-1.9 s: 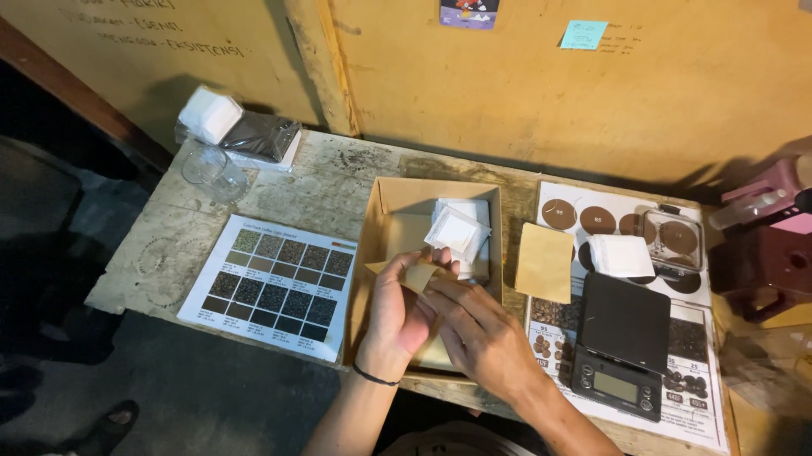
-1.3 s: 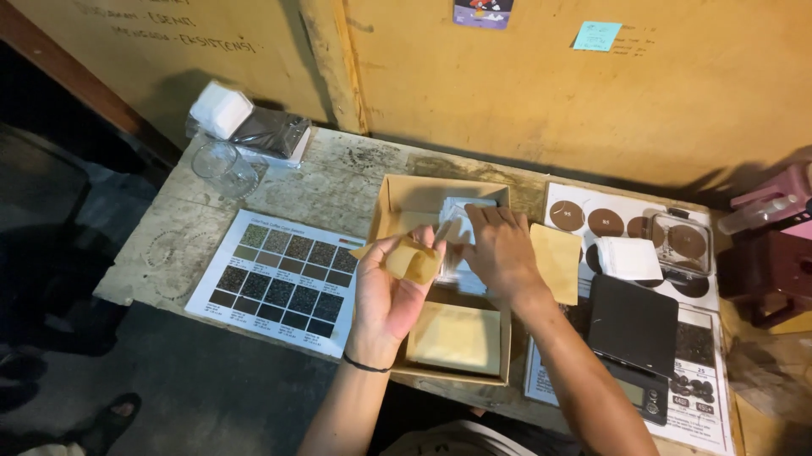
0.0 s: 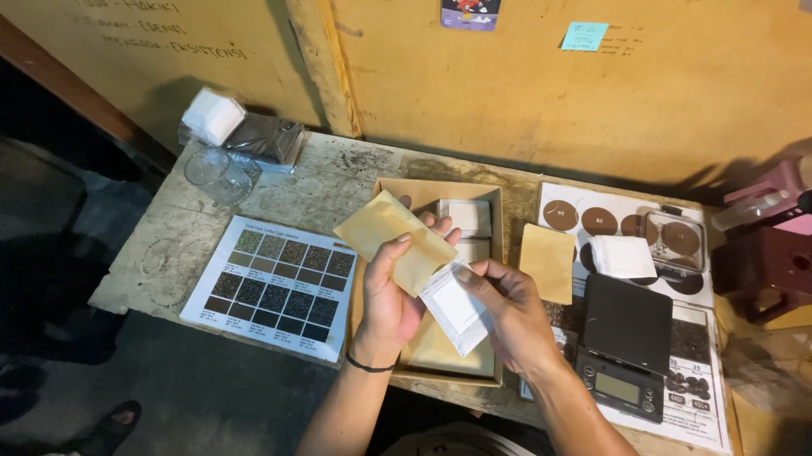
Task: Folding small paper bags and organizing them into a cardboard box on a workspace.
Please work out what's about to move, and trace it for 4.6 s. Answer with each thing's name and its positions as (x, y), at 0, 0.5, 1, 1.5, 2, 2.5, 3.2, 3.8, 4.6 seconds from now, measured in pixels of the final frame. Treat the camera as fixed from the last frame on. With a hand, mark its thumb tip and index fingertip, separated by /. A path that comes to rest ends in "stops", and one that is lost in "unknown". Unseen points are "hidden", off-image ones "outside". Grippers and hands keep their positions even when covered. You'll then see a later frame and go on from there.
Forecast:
brown kraft paper pouch: (395, 243) (400, 247) (400, 253) (396, 253) (400, 253) stops
white drip coffee filter bag: (458, 308) (458, 316) (453, 319) (455, 311) (455, 313) (457, 318) (457, 322) (455, 317) (462, 326)
left hand: (408, 238)/(408, 203) (417, 236)/(434, 218) (422, 250)/(426, 216) (409, 242)/(428, 222) (412, 246)/(431, 222) (413, 244)/(430, 221) (417, 249)/(433, 229) stops
right hand: (461, 278)/(457, 281) (444, 280)/(450, 289) (441, 279)/(448, 293) (451, 276)/(446, 276) (449, 281)/(457, 278) (448, 282)/(449, 285) (445, 290)/(449, 293) (458, 283)/(452, 280) (452, 287)/(462, 281)

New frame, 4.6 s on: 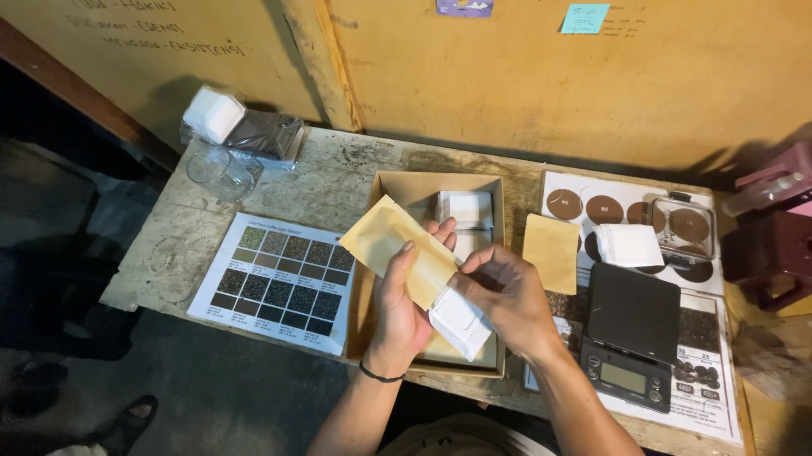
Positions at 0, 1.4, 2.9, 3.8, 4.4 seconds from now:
white drip coffee filter bag: (459, 318) (458, 306) (460, 297) (463, 292) (453, 288)
left hand: (411, 240)/(427, 221) (414, 252)/(435, 210) (412, 259)/(444, 224) (416, 251)/(446, 225) (387, 243)/(422, 212)
right hand: (449, 280)/(460, 273) (455, 299)/(478, 277) (464, 296)/(474, 284) (451, 292)/(453, 298) (460, 287)/(450, 291)

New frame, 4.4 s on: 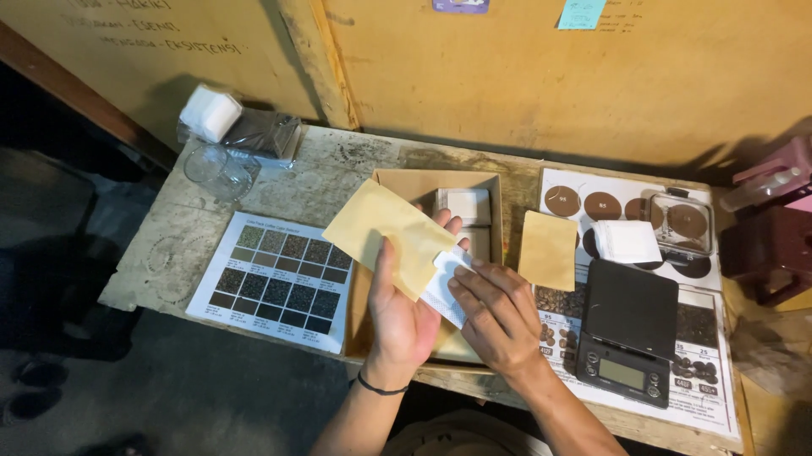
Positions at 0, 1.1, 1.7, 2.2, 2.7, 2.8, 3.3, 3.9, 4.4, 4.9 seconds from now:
brown kraft paper pouch: (388, 238) (380, 238) (380, 237) (380, 237) (382, 238) (382, 240) (385, 241) (387, 241) (392, 247) (428, 219)
white drip coffee filter bag: (450, 285) (447, 287) (444, 285) (441, 285) (442, 290) (442, 289) (446, 289) (445, 291) (448, 290) (484, 257)
left hand: (384, 240)/(420, 209) (380, 244)/(429, 216) (381, 241)/(436, 219) (384, 242)/(437, 222) (397, 251)/(427, 216) (397, 254)/(425, 218) (403, 253)/(426, 217) (412, 252)/(435, 227) (428, 254)/(444, 235) (433, 251)/(424, 226)
right hand: (457, 284)/(448, 288) (462, 293)/(451, 292) (459, 293)/(446, 292) (450, 288)/(443, 294) (453, 292)/(441, 294) (455, 288)/(443, 293) (456, 280)/(451, 288) (447, 287)/(448, 285) (450, 283)/(447, 283) (470, 261)/(474, 253)

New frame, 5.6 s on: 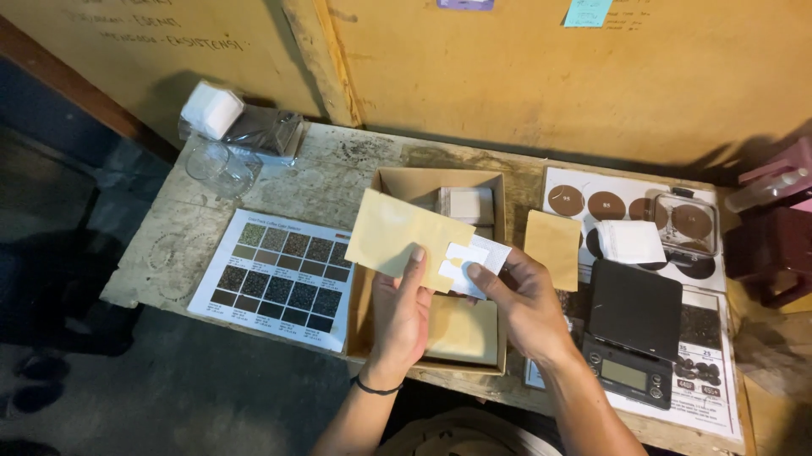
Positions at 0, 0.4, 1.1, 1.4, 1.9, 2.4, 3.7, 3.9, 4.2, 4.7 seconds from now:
brown kraft paper pouch: (409, 239) (401, 244) (395, 249) (396, 250) (398, 250) (397, 247) (396, 254) (393, 254) (390, 254) (422, 241)
white drip coffee filter bag: (475, 266) (478, 268) (474, 273) (475, 274) (474, 275) (474, 273) (463, 269) (461, 266) (457, 268) (467, 269)
left hand: (420, 248)/(420, 230) (411, 246)/(411, 227) (407, 247)/(407, 231) (410, 248)/(409, 234) (413, 250)/(414, 239) (413, 248)/(415, 238) (419, 266)/(431, 251) (418, 265)/(432, 258) (426, 267)/(427, 242) (401, 267)/(436, 241)
right hand: (469, 267)/(468, 257) (471, 260)/(468, 261) (458, 267)/(465, 264) (459, 269)/(466, 265) (458, 270)/(466, 267) (453, 280)/(467, 263) (467, 277)/(463, 271) (473, 272)/(472, 267) (468, 274)/(467, 268) (470, 278)/(472, 264)

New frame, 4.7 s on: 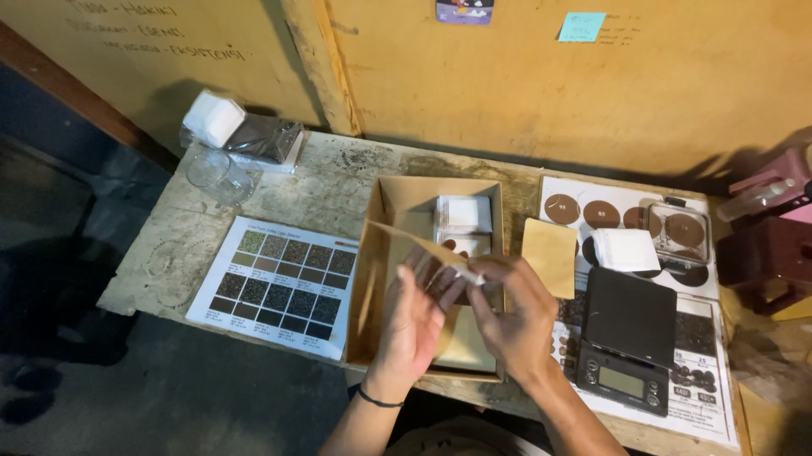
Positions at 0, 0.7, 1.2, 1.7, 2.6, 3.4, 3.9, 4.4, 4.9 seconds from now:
brown kraft paper pouch: (422, 246) (410, 257) (412, 263) (416, 269) (440, 282) (445, 278) (444, 273) (444, 272) (445, 256)
white drip coffee filter bag: (467, 274) (444, 293) (444, 293) (441, 287) (456, 260) hidden hidden hidden hidden
left hand: (401, 271)/(436, 245) (419, 254)/(441, 232) (426, 258)/(439, 240) (425, 257)/(456, 267) (429, 259)/(439, 255) (435, 256)/(448, 251) (428, 252)/(439, 247) (441, 282)/(438, 259) (436, 260)/(411, 214)
right hand: (469, 282)/(472, 268) (457, 295)/(455, 293) (452, 289)/(453, 285) (464, 284)/(454, 278) (480, 276)/(460, 267) (462, 282)/(454, 273) (457, 284)/(448, 256) (448, 286)/(452, 249) (448, 269)/(463, 257)

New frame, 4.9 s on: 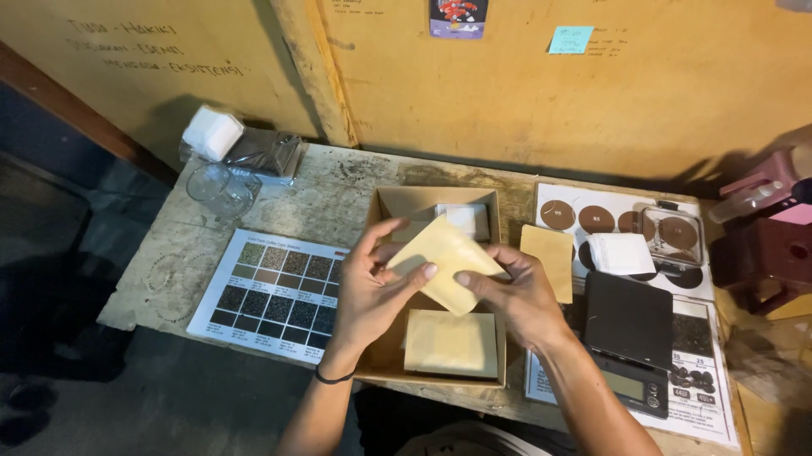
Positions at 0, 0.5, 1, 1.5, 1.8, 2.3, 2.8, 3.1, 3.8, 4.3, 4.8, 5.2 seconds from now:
brown kraft paper pouch: (445, 265) (457, 277) (460, 270) (456, 255) (452, 259) (448, 286) (451, 291) (450, 292) (438, 275) (444, 317) (447, 337) (445, 339)
left hand: (437, 269)/(411, 225) (442, 271)/(432, 264) (442, 277)/(435, 281) (440, 280)/(431, 285) (438, 291)/(433, 296) (434, 301)/(424, 309) (445, 280)/(443, 280) (444, 275)/(444, 276) (416, 270)/(405, 254) (413, 308)/(416, 274) (432, 364)/(437, 312) (446, 373)/(448, 310)
right hand: (449, 277)/(463, 266) (458, 280)/(460, 262) (450, 284)/(452, 257) (443, 288)/(446, 261) (445, 291)/(444, 269) (445, 311)/(443, 283) (463, 279)/(458, 268) (465, 274)/(465, 276) (453, 293)/(453, 269) (463, 314)/(439, 281) (460, 369)/(445, 307) (462, 376)/(456, 323)

